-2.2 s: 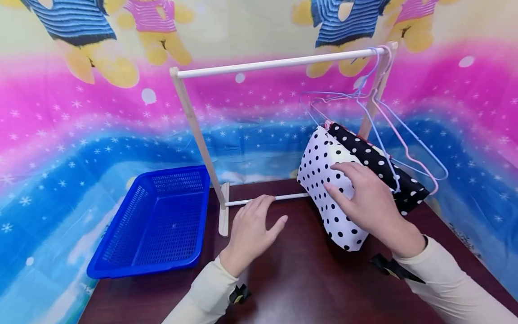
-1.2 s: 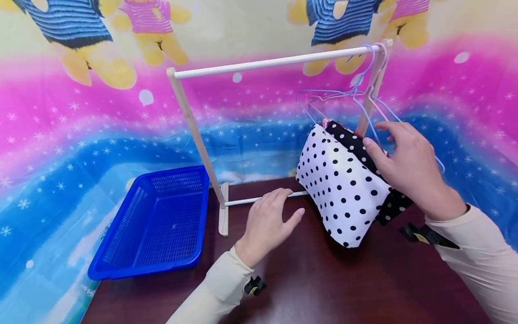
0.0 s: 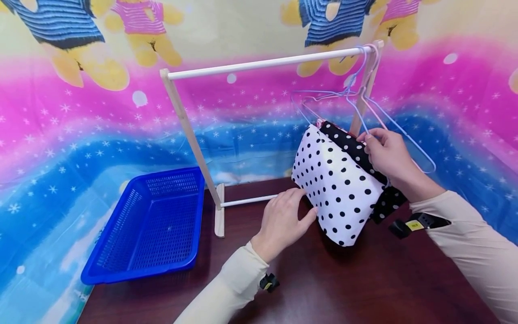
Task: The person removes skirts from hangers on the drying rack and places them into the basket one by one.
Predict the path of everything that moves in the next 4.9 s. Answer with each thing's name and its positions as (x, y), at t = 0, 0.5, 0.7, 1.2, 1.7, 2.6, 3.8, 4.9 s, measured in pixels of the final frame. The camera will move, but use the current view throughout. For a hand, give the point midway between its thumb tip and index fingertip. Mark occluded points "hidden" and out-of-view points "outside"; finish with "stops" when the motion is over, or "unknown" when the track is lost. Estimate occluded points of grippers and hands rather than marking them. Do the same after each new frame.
white skirt with black polka dots: (333, 185) (336, 185) (335, 183) (334, 183) (333, 182) (331, 185) (325, 188) (321, 192)
light blue wire hanger: (345, 110) (339, 110) (337, 108) (335, 106) (334, 106) (324, 111) (316, 115) (310, 117)
left hand: (314, 201) (314, 195) (312, 193) (313, 190) (312, 190) (309, 188) stops
right hand: (366, 137) (365, 132) (366, 130) (364, 128) (362, 128) (354, 131) (346, 135) (338, 139)

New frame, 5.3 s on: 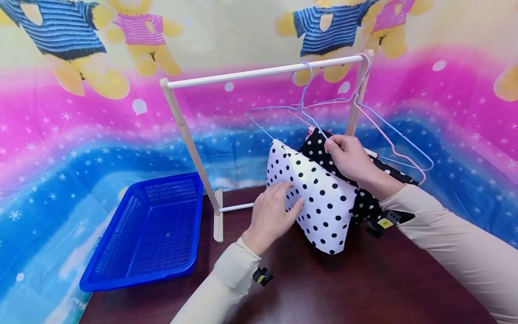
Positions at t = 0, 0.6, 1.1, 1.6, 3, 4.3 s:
white skirt with black polka dots: (312, 193) (305, 194) (301, 194) (296, 195) (278, 195) (273, 196)
light blue wire hanger: (300, 123) (294, 125) (290, 125) (285, 125) (268, 128) (264, 129)
left hand: (301, 192) (295, 193) (279, 194) (271, 198) (255, 205) (261, 212)
right hand: (329, 145) (327, 148) (323, 148) (318, 149) (298, 155) (291, 155)

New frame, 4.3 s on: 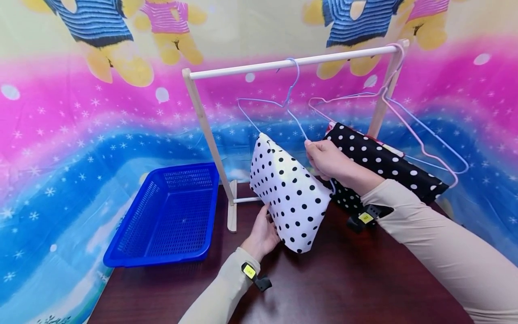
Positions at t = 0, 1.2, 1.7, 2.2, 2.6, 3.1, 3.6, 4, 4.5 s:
white skirt with black polka dots: (290, 192) (279, 193) (279, 193) (276, 193) (275, 193) (275, 193) (273, 192) (270, 192) (266, 191)
left hand: (277, 207) (257, 194) (255, 192) (251, 193) (253, 194) (253, 193) (251, 193) (249, 194) (245, 194)
right hand: (312, 151) (314, 151) (316, 151) (316, 150) (318, 149) (321, 149) (325, 148) stops

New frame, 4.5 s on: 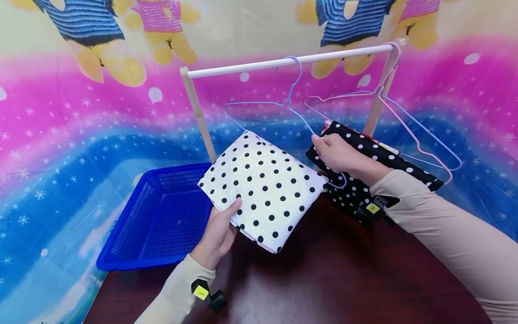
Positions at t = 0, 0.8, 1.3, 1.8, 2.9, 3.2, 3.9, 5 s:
white skirt with black polka dots: (262, 191) (259, 193) (256, 194) (254, 194) (250, 197) (250, 198) (246, 199) (244, 201)
left hand: (241, 195) (235, 201) (233, 203) (230, 203) (225, 209) (224, 212) (220, 215) (213, 218)
right hand: (322, 145) (325, 144) (325, 144) (326, 145) (328, 144) (328, 144) (329, 143) (334, 140)

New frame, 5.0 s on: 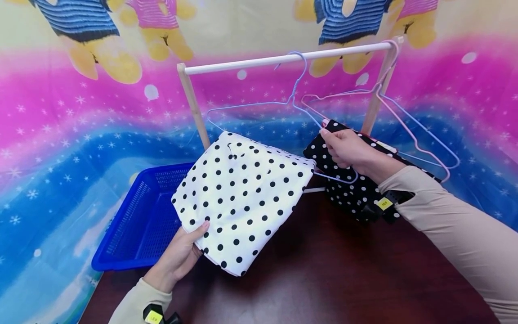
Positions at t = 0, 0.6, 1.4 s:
left hand: (210, 218) (205, 219) (195, 221)

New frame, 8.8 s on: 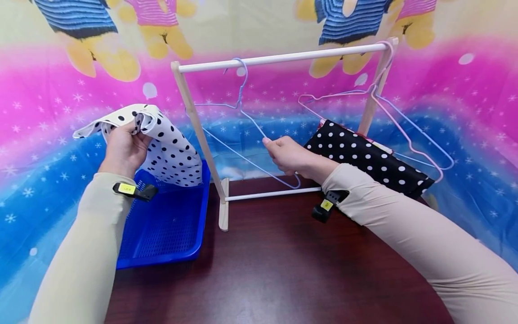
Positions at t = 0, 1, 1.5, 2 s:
white skirt with black polka dots: hidden (148, 164) (143, 182) (137, 189)

